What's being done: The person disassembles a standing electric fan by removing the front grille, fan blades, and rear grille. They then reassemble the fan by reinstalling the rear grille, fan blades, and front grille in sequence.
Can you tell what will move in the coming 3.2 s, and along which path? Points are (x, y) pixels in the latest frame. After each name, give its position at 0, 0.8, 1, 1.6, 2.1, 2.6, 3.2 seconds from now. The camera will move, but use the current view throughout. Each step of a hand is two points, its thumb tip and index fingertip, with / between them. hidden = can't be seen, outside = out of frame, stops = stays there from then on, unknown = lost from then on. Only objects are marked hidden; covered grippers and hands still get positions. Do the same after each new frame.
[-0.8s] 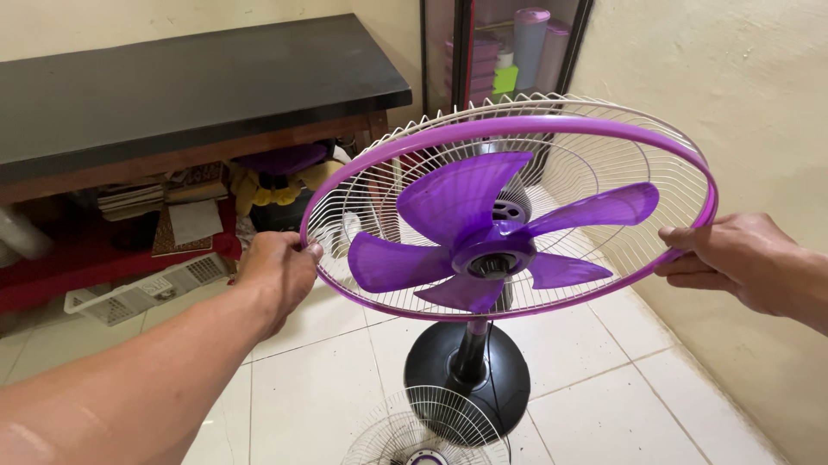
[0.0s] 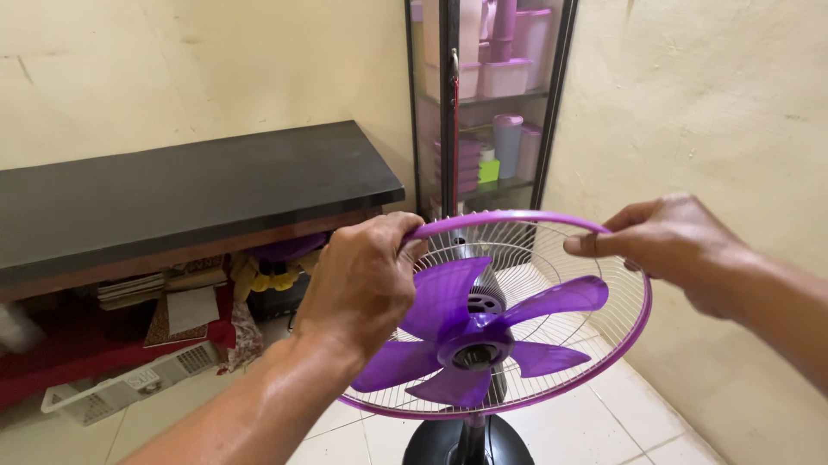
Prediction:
white wire front fan grille: outside outside outside outside outside outside (498, 419)
purple grille rim ring: (481, 314) (481, 291) stops
left hand: (417, 242)/(418, 232) (346, 413)/(315, 362) outside outside outside outside (346, 457)/(311, 386)
right hand: (571, 249)/(596, 249) (619, 423)/(657, 399) outside outside outside outside (664, 450)/(685, 399)

